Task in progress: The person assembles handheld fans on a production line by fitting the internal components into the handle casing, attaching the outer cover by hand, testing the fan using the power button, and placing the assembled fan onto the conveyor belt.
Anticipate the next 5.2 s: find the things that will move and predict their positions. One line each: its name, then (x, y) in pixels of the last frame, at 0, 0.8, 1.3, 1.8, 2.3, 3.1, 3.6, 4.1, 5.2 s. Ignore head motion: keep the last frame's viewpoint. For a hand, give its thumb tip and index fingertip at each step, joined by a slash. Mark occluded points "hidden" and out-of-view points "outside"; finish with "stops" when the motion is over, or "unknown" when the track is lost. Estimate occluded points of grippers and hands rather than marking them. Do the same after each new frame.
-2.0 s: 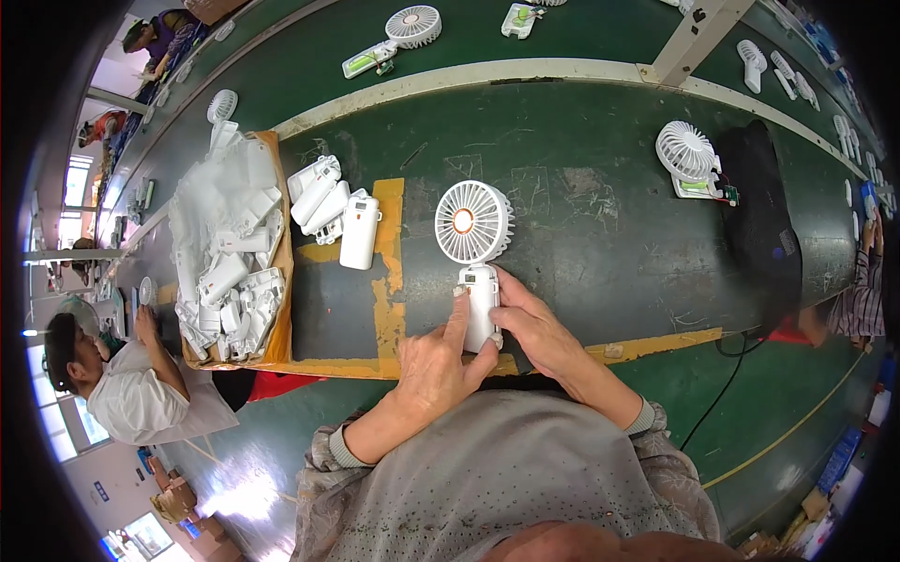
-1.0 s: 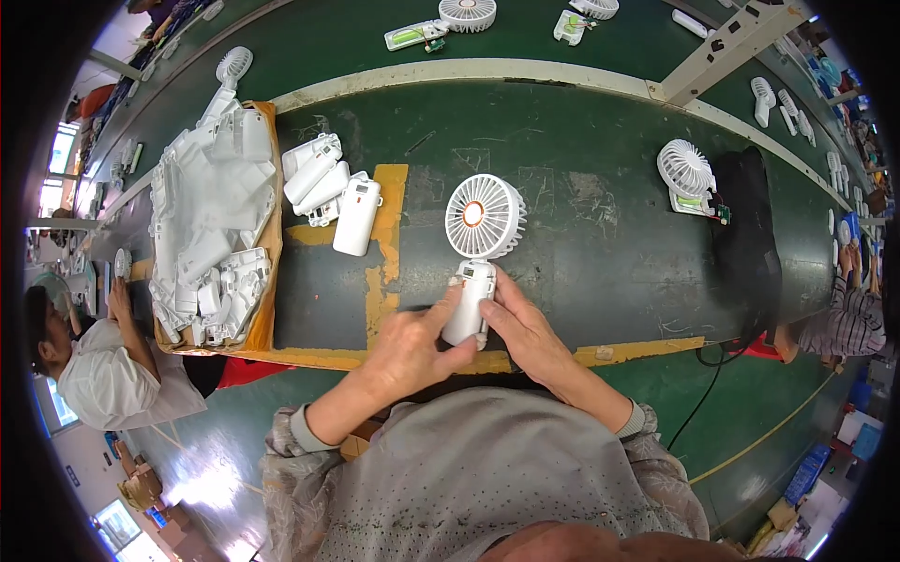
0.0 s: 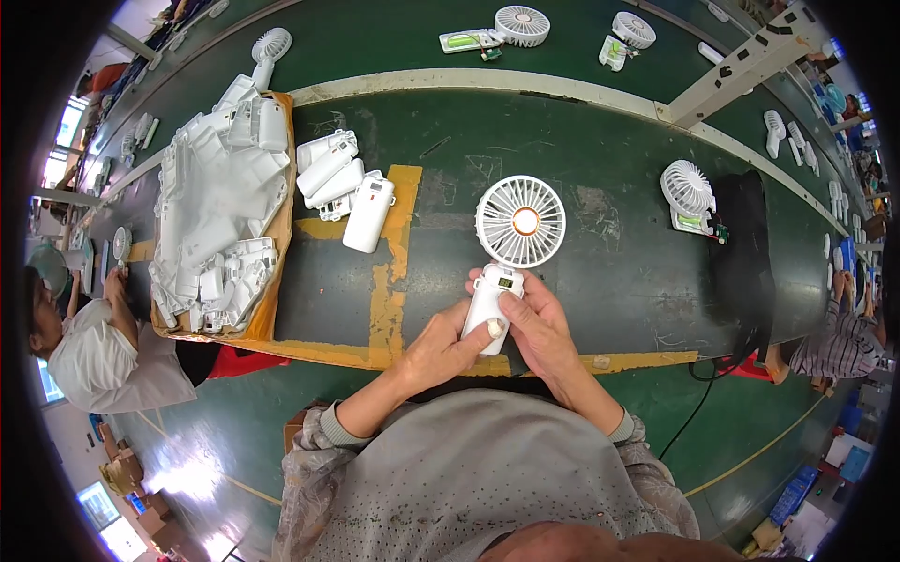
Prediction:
white handheld fan: (508, 260) (505, 201) outside (479, 2) stops
white handheld fan with green battery: (499, 32) (499, 32) (499, 32) (591, 27) (551, 154) (495, 258) (492, 318) (501, 301) (510, 261)
left hand: (498, 328)/(486, 329) (465, 264)/(470, 259) (419, 49)/(405, 23) (518, 61)/(510, 44) (488, 225)/(486, 190) (475, 212)/(446, 179) (456, 293)/(449, 227) (477, 257)/(456, 219) (496, 282)/(497, 273)
right hand: (505, 295)/(492, 266) (497, 255)/(486, 237) (491, 234)/(481, 224) (483, 233)/(476, 223) (517, 214)/(488, 206) (507, 299)/(498, 287) (527, 273)/(501, 291) (494, 319)/(490, 312) (508, 274)/(493, 280)

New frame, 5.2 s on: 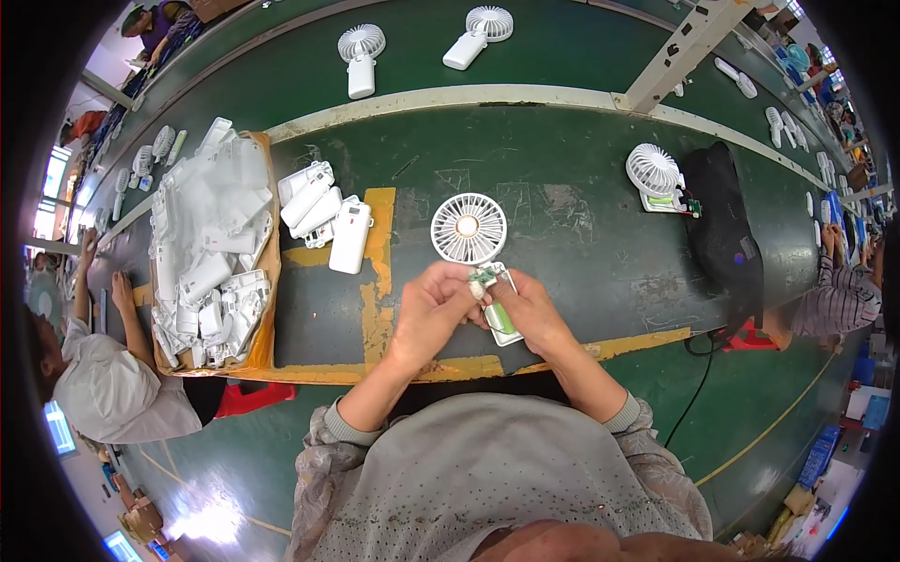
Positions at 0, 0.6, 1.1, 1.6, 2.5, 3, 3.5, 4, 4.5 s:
left hand: (475, 287)/(476, 278) (465, 293)/(468, 280) (461, 288)/(463, 284) (462, 292)/(463, 291) (461, 300)/(473, 280) (466, 310)/(479, 283) (461, 304)/(477, 280) (460, 310)/(477, 286) (468, 313)/(478, 286)
right hand: (488, 279)/(475, 286) (488, 280)/(475, 286) (509, 262)/(477, 278) (500, 269)/(476, 279) (495, 277)/(476, 284) (481, 300)/(471, 280) stops

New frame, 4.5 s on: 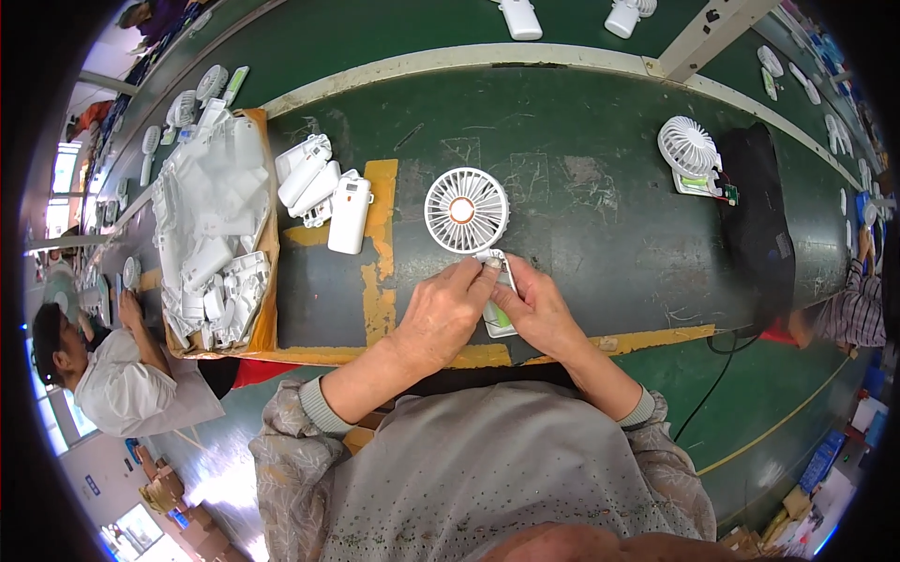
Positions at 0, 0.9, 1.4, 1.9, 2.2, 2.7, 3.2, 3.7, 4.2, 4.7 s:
white plastic handle cover: (349, 214) (349, 214) (349, 214) (349, 214) (349, 214) (349, 214) (349, 214) (349, 214) (348, 210) (359, 230)
left hand: (474, 298)/(487, 269) (482, 275)/(484, 274) (481, 281)/(496, 265) (458, 285)/(464, 265) (472, 294)/(476, 281) (470, 309)/(468, 295) (484, 296)/(478, 283) (478, 307)/(480, 289) (362, 235)/(333, 211) (369, 253)/(340, 230)
right hand: (488, 287)/(487, 261) (488, 286)/(482, 266) (493, 281)/(483, 265) (493, 251)/(483, 259) stops

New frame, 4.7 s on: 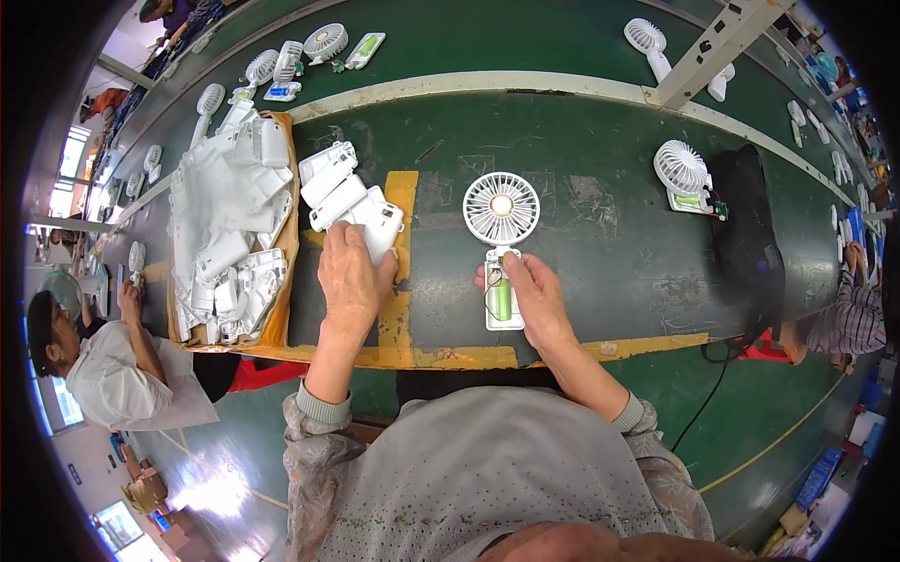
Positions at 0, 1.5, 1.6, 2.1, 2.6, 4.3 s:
white handheld fan with green battery: (502, 246) (515, 241) (516, 241) (509, 243) (500, 246) (536, 260)
white plastic handle cover: (378, 233) (495, 288) (494, 288) (493, 291) (493, 293) (514, 305)
left hand: (385, 257)/(359, 232) (490, 313)/(466, 269) (491, 313)/(466, 271) (488, 319)/(460, 277) (495, 326)/(465, 282) (522, 334)/(501, 314)
right hand: (507, 254)/(493, 260) (506, 261)/(491, 259) (505, 268)/(489, 257) (501, 305)/(479, 257) (502, 304)/(484, 258) (548, 302)/(524, 267)

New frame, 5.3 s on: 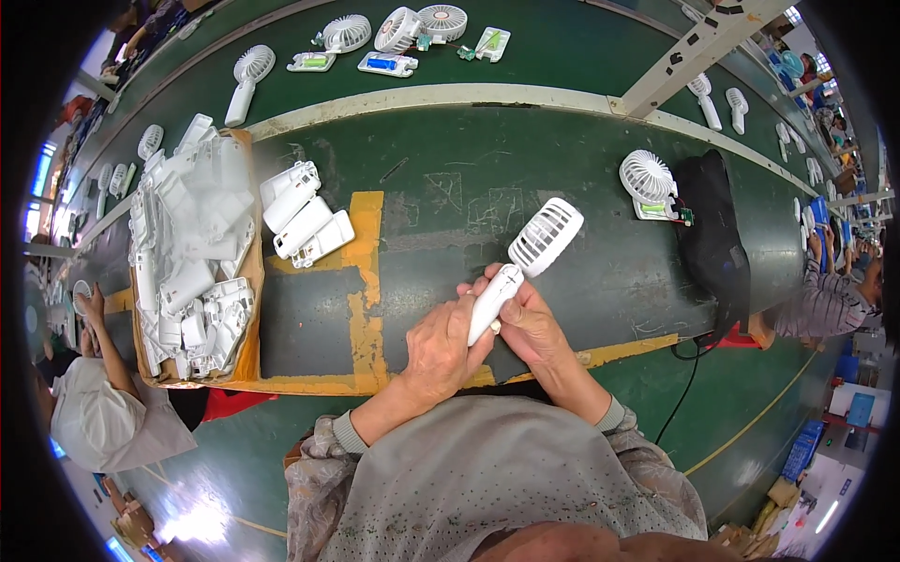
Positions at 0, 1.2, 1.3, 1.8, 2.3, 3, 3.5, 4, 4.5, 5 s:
white handheld fan with green battery: (520, 267) (576, 26) (576, 26) (576, 26) (576, 26) (588, 32) (587, 31) (592, 40) (620, 51) (620, 51)
white plastic handle cover: (494, 303) (576, 44) (576, 44) (576, 44) (576, 44) (586, 59) (584, 63) (595, 57) (626, 69) (626, 69)
white fan with open handle and green battery: (464, 32) (464, 32) (503, 20) (499, 112) (483, 219) (483, 219) (483, 219) (483, 219) (485, 218) (454, 241)
left hand: (483, 327)/(472, 297) (460, 285)/(460, 274) (460, 282)/(461, 273) (450, 273)/(449, 261) (430, 229)/(425, 211) (428, 244)/(424, 227) (428, 242)/(424, 225) (431, 240)/(427, 223) (466, 212)/(436, 158) (438, 219)/(398, 195)
right hand: (509, 305)/(483, 267) (500, 64)/(505, 45) (486, 69)/(495, 58) (484, 131)/(490, 138) (555, 87)/(557, 89) (589, 44)/(578, 48) (584, 50)/(581, 52) (584, 73)/(607, 55) (520, 268)/(523, 239) (491, 288)/(502, 260)

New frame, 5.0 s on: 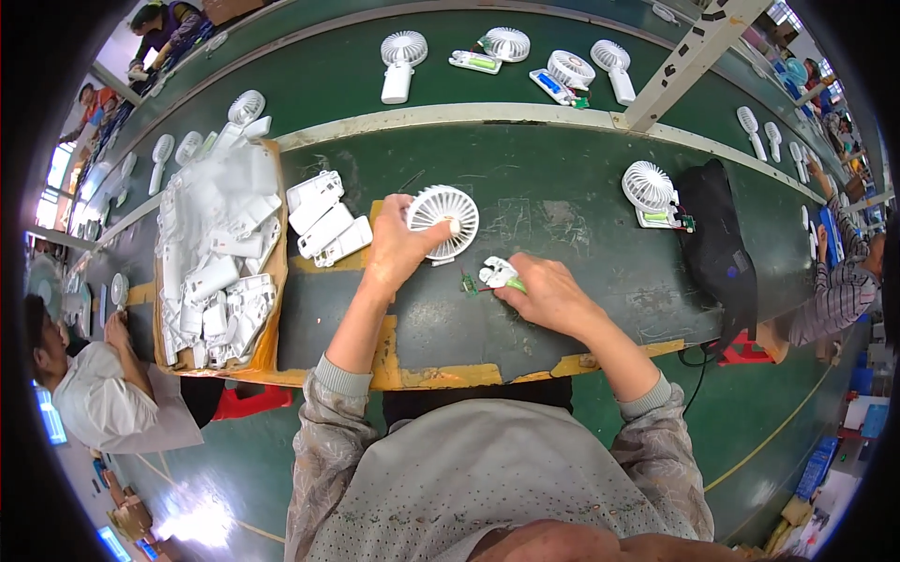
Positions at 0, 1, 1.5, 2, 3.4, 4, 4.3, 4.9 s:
white fan with open handle and green battery: (467, 246) (467, 303) (479, 282) stops
left hand: (452, 225)/(416, 203) (456, 269)/(438, 249) (470, 313)/(473, 291) (462, 300)/(464, 293) (461, 316)/(462, 309) (466, 317)/(467, 309) (468, 323)/(480, 299) (464, 323)/(478, 297)
right hand: (502, 292)/(512, 266) (476, 333)/(470, 331) (485, 299)/(477, 304) (480, 295)/(471, 303) (494, 294)/(474, 302) (483, 319)/(472, 303) stops

